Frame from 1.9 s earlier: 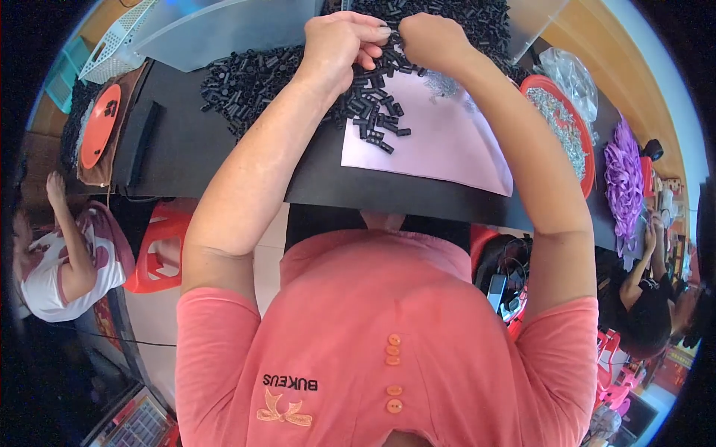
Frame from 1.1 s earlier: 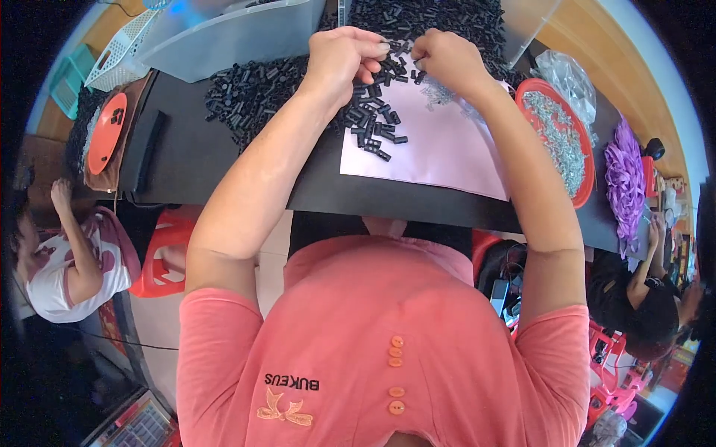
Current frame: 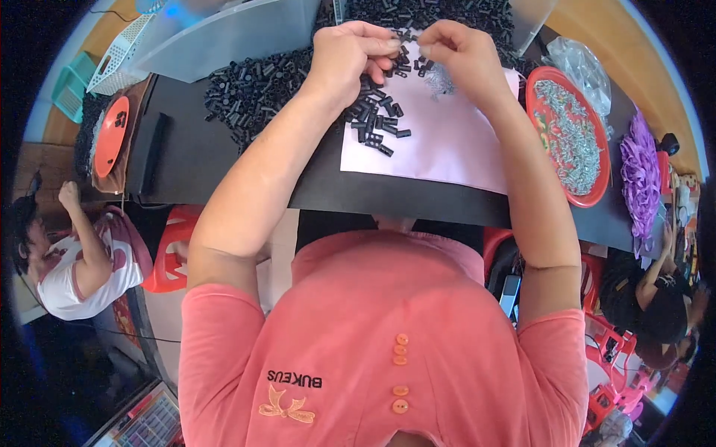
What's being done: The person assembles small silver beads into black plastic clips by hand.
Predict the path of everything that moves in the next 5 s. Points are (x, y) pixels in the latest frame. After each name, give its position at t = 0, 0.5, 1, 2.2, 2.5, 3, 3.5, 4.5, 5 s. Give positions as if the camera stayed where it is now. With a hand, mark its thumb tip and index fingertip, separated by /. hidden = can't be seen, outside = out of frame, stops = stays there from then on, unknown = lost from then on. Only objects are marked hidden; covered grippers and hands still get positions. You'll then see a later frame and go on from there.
black plastic clip: (398, 39) (395, 35) (389, 34) (391, 38) (405, 45) (405, 46) (410, 52) (411, 49) (416, 46)
left hand: (393, 41)/(393, 39) (388, 37)/(390, 35) (384, 37)/(384, 34) (387, 41)/(386, 39) (402, 49)/(401, 46) (406, 50)/(405, 48) (409, 54)/(409, 54) (413, 54)/(410, 54) (410, 45)/(415, 50)
right hand: (427, 46)/(424, 39) (407, 80)/(404, 70) (406, 73)/(404, 67) (399, 76)/(396, 73) (418, 40)/(411, 32) (413, 38)/(406, 35) (415, 43)/(416, 42) (415, 46)/(419, 46) (424, 42)/(425, 42)

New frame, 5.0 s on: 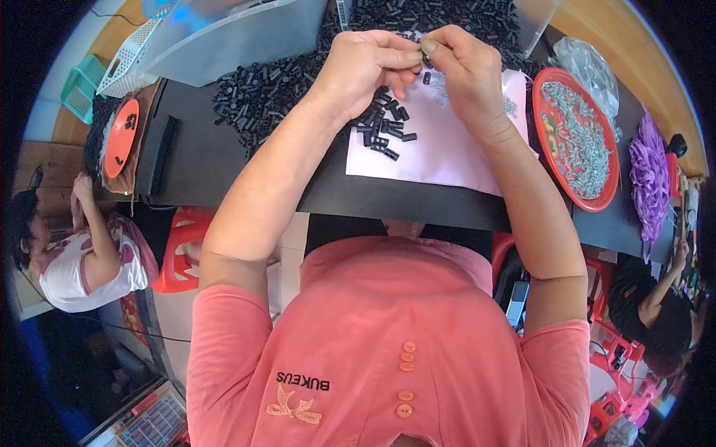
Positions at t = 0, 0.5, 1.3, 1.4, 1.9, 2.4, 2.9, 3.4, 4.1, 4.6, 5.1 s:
left hand: (414, 48)/(419, 53) (414, 55)/(414, 56) (417, 48)/(422, 54) (418, 49)/(422, 56) (418, 38)/(427, 49) outside (434, 98)/(437, 92) (432, 91)/(434, 86) (427, 89)/(423, 82) (429, 74)/(425, 72) (423, 55)/(423, 55)
right hand: (429, 45)/(429, 45) (421, 50)/(423, 51) (400, 68)/(430, 52) (401, 68)/(433, 51) (403, 67)/(433, 54) (475, 10)/outside (476, 12)/(485, 10) (468, 20)/(477, 18) (461, 27)/(469, 22) (461, 30)/(468, 27) (435, 52)/(438, 71)

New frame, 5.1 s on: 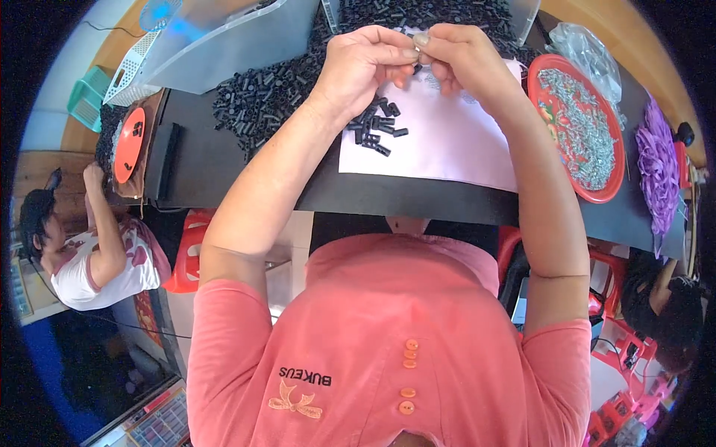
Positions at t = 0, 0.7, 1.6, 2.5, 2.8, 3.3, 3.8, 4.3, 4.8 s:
right hand: (421, 46)/(427, 64) (417, 50)/(425, 63) (417, 56)/(425, 67) (428, 53)/(433, 53) (419, 47)/(421, 45) (423, 38)/(423, 42) (421, 44)/(425, 52) (416, 47)/(422, 57) (422, 42)/(429, 56)

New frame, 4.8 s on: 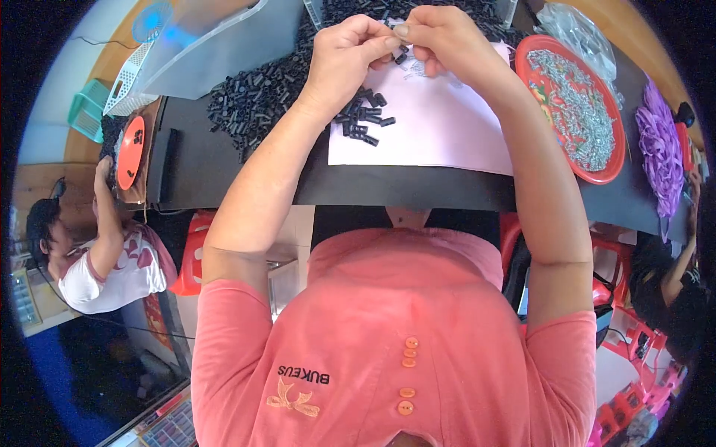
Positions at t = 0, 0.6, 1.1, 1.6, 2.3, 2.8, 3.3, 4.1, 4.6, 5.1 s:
black plastic clip: (397, 38) (399, 35) (401, 33) (390, 28) (373, 58) hidden hidden (328, 94) (345, 107) (353, 110)
left hand: (398, 39)/(397, 42) (395, 53)/(391, 46) (396, 34)/(394, 31) (381, 30)/(377, 27) (365, 66)/(360, 59) (352, 84)/(349, 85) (321, 83)/(320, 84) (331, 99)/(327, 95) (346, 114)/(342, 106) (355, 116)/(351, 110)
right hand: (402, 31)/(411, 44) outside/(423, 11) (392, 17)/(397, 27) (392, 12)/(397, 23) (377, 54)/(387, 53) (363, 72)/(375, 79) (327, 60)/(354, 77) (377, 9)/(391, 22) (399, 31)/(404, 25) (397, 54)/(398, 43)

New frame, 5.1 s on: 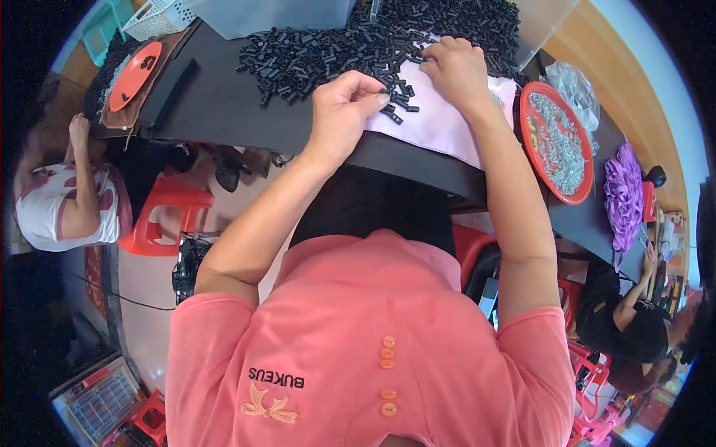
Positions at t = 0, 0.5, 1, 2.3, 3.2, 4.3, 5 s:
black plastic clip: (386, 93) (384, 92) (385, 96) (392, 63) (418, 69) (410, 60) (413, 60)
left hand: (385, 98)/(384, 92) (383, 98)/(383, 93) (382, 100)/(381, 96) (386, 67)/(395, 59) (413, 72)/(414, 72) (407, 66)/(413, 52) (412, 61)/(413, 60)
right hand: (426, 64)/(429, 56) (429, 61)/(428, 57) (430, 59)/(431, 54) (422, 71)/(420, 52) (431, 80)/(428, 61) (435, 56)/(433, 49) (421, 54)/(425, 49)

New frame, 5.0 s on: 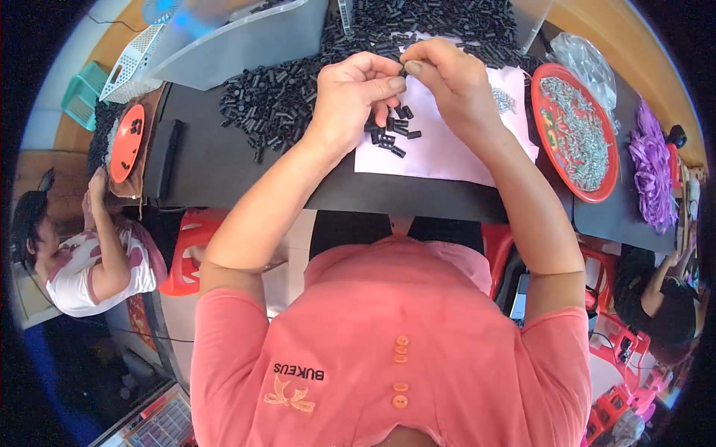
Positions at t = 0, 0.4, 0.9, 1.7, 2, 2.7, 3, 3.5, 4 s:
black plastic clip: (403, 76) (401, 75) (399, 80) (387, 65) (388, 62) (394, 58) (411, 41) (406, 46) (409, 52)
small black plastic clip insert: (405, 69) (404, 69) (402, 76) (390, 74) (393, 70) (399, 62) (418, 46) (412, 51) hidden
left hand: (402, 78)/(403, 75) (401, 78)/(402, 74) (401, 86)/(400, 81) (382, 58)/(385, 56) (381, 59)/(388, 58) (390, 58)/(393, 55) (408, 42)/(412, 41) (395, 44)/(407, 42) (402, 52)/(408, 50)
right hand: (410, 68)/(413, 61) (410, 66)/(416, 65) (405, 73)/(413, 71) (393, 81)/(403, 76) (400, 76)/(401, 66) (401, 69)/(411, 62) (424, 51)/(423, 45) (427, 57)/(423, 50) (417, 68)/(422, 63)

